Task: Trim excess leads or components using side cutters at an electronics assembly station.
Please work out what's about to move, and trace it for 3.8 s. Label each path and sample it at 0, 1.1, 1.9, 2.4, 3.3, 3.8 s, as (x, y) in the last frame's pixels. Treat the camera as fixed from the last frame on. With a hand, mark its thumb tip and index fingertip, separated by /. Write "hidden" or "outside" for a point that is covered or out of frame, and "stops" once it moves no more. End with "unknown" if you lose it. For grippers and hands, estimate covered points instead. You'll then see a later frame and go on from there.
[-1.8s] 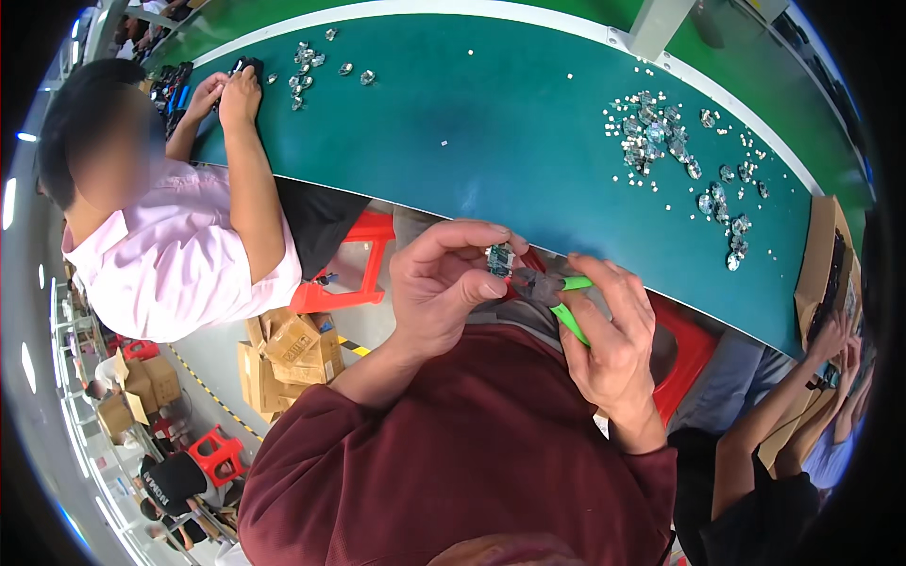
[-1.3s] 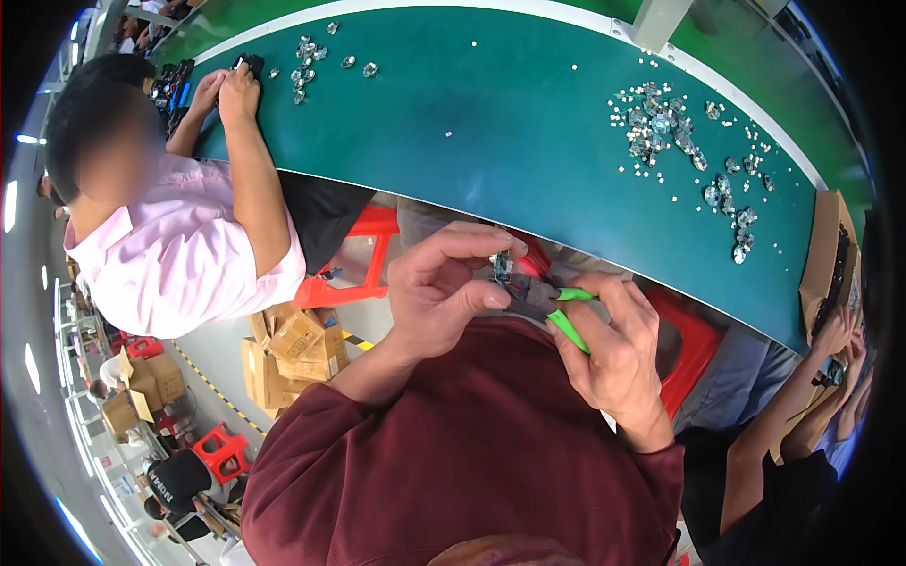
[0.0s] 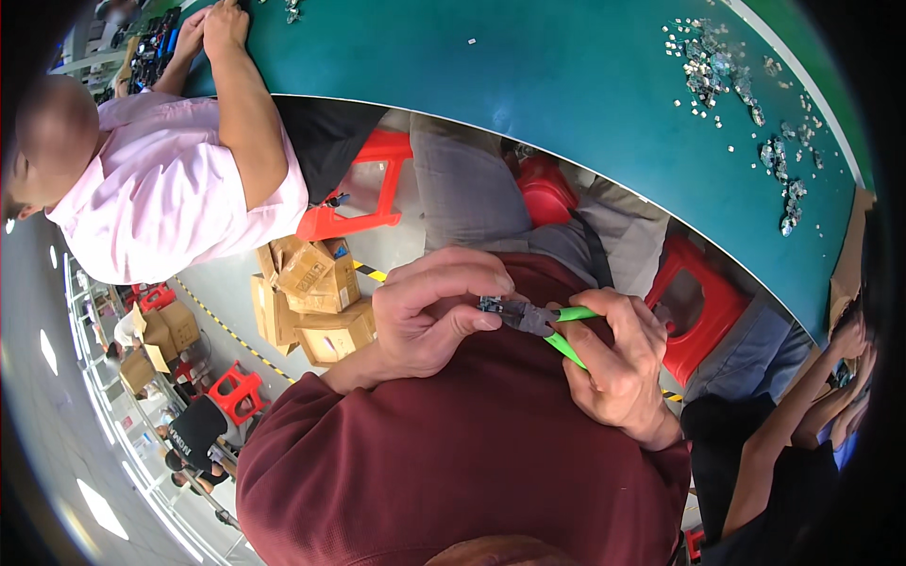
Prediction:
green-handled side cutters: (544, 323) (631, 184) (741, 157) (726, 151) (745, 176) (746, 167)
small round circuit board: (491, 304) (463, 260) outside hidden hidden hidden
left hand: (501, 322)/(502, 286) (464, 280)/(459, 243) (416, 3)/outside outside (711, 75)/(718, 55) (620, 126)/(637, 102)
right hand: (573, 345)/(564, 316) (647, 228)/(642, 192) (732, 192)/(742, 156) (731, 191)/(737, 153) (734, 172)/(758, 150) (747, 176)/(751, 153)

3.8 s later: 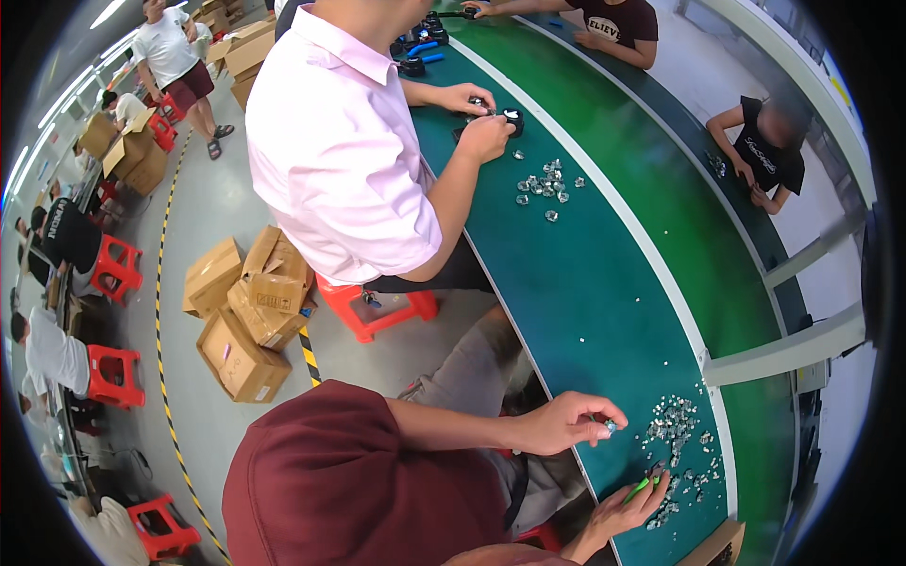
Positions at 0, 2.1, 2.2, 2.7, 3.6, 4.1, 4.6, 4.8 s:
green-handled side cutters: (644, 484) (619, 427) (614, 426) (612, 433) (559, 453) (544, 460) (538, 460) (565, 463)
small round circuit board: (610, 426) (561, 432) (554, 431) (545, 439) (522, 419) (523, 427) (528, 431) (529, 435)
left hand: (603, 432)/(619, 426) (562, 451)/(568, 435) (556, 447)/(562, 430) (545, 460)/(551, 439) (511, 430)/(531, 406) (509, 439)/(533, 412) (519, 446)/(538, 419) (523, 447)/(543, 426)
right hand: (641, 489)/(653, 478) (583, 439)/(596, 424) (576, 437)/(590, 419) (574, 441)/(589, 424) (532, 451)/(541, 439) (528, 468)/(543, 457) (525, 471)/(537, 461) (534, 468)/(542, 458)

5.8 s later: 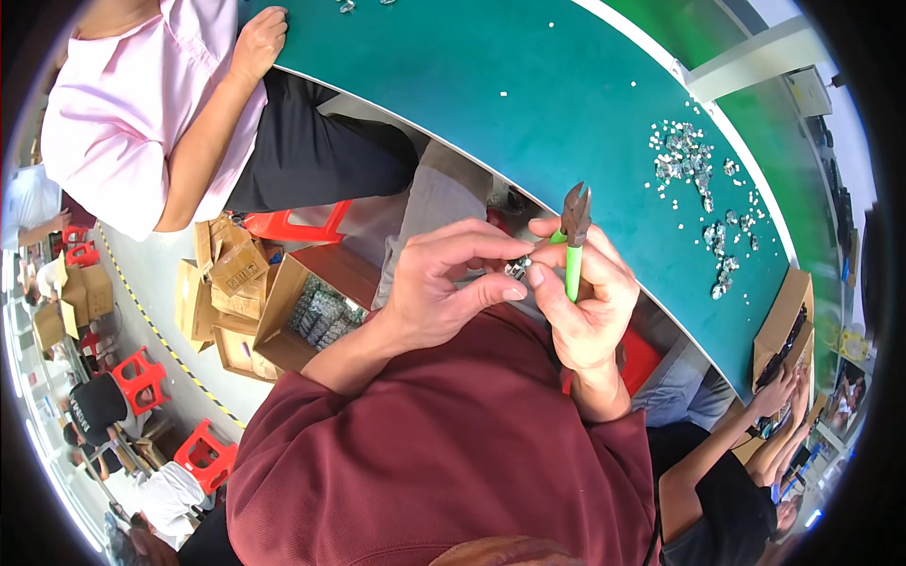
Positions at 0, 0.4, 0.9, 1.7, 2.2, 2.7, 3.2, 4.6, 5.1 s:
green-handled side cutters: (575, 236) (572, 230) (571, 221) (629, 276) (549, 249) (577, 222) (587, 219) (541, 264) (538, 263)
small round circuit board: (518, 267) (519, 271) (526, 274) (581, 281) (504, 242) (538, 226) (545, 224) (479, 220) (482, 225)
left hand: (520, 292)/(528, 249) (521, 296)/(524, 252) (526, 301)/(524, 249) (566, 271)/(566, 276) (498, 232)/(509, 256) (526, 230)/(536, 234) (529, 229)/(537, 213) (468, 245)/(481, 186) (479, 256)/(483, 197)
right hand: (533, 271)/(535, 260) (534, 273)/(535, 262) (538, 274)/(529, 264) (574, 276)/(589, 252) (507, 263)/(527, 233) (532, 241)/(547, 214) (534, 240)/(554, 214) (542, 289)/(545, 261) (546, 290)/(548, 262)

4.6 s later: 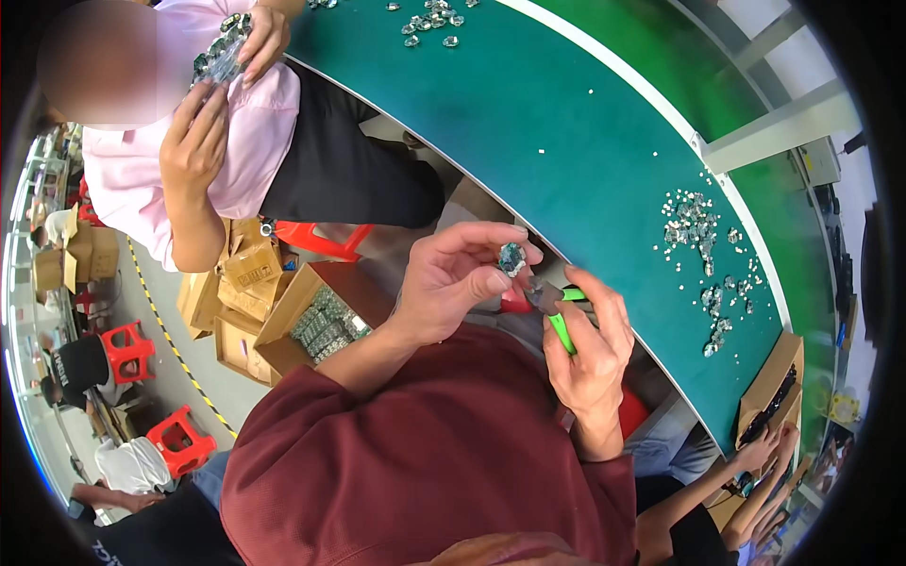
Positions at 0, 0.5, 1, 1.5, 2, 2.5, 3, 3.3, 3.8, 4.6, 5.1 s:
green-handled side cutters: (555, 306) (552, 304) (553, 304) (529, 347) (501, 386) (518, 382) (514, 381) (503, 376) (501, 376) stops
small round circuit board: (511, 259) (514, 263) (516, 266) (488, 317) (460, 360) (482, 363) (474, 361) (466, 352) (463, 354) (462, 357) (454, 356)
left hand: (500, 279)/(517, 229) (507, 289)/(518, 239) (510, 289)/(519, 244) (486, 348)/(494, 301) (461, 384)/(465, 346) (479, 375)/(485, 351) (475, 377)/(477, 353) (471, 372)/(468, 336) (467, 369)/(465, 338) (470, 374)/(466, 338) (462, 372)/(457, 338)
right hand: (553, 327)/(559, 302) (556, 329)/(562, 304) (557, 324)/(565, 310) (533, 364)/(544, 351) (512, 399)/(522, 388) (523, 397)/(527, 382) (522, 397)/(525, 381) (515, 398)/(518, 376) (519, 392)/(519, 375) (514, 393)/(513, 371) (513, 397)/(510, 372)

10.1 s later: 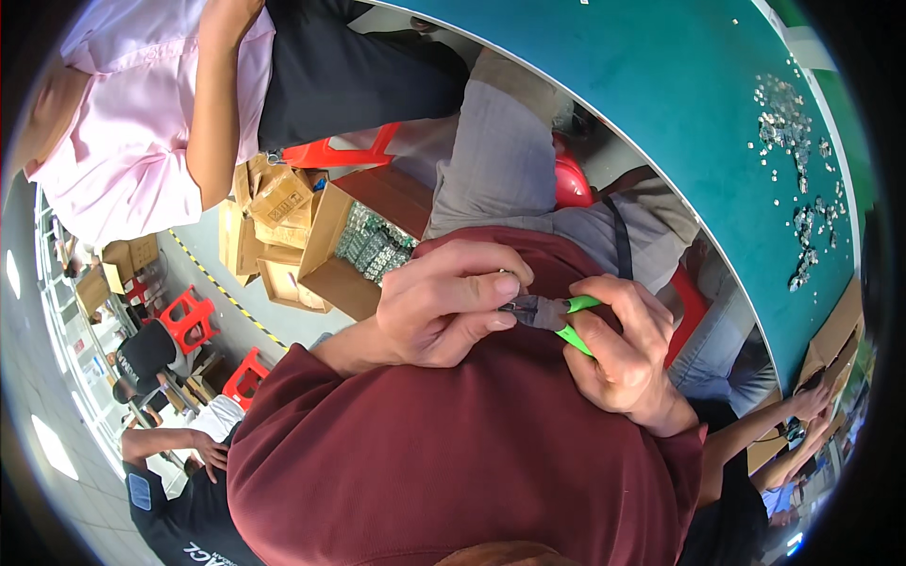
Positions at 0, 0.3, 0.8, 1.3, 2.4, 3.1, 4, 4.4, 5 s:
green-handled side cutters: (555, 314) (553, 314) (547, 312) (579, 324) (683, 123) outside outside outside outside
small round circuit board: (507, 306) (506, 306) (497, 302) hidden (444, 221) outside hidden hidden hidden
left hand: (518, 320)/(515, 280) (518, 329)/(511, 283) (506, 315)/(493, 281) (491, 296)/(488, 272) (446, 244)/(432, 202) outside (386, 42)/(371, 33) (417, 232)/(410, 236) (435, 226)/(440, 236)
right hand: (574, 337)/(576, 315) (574, 337)/(575, 315) (572, 332)/(571, 308) (578, 337)/(581, 320) (680, 169)/(668, 137) outside outside outside outside

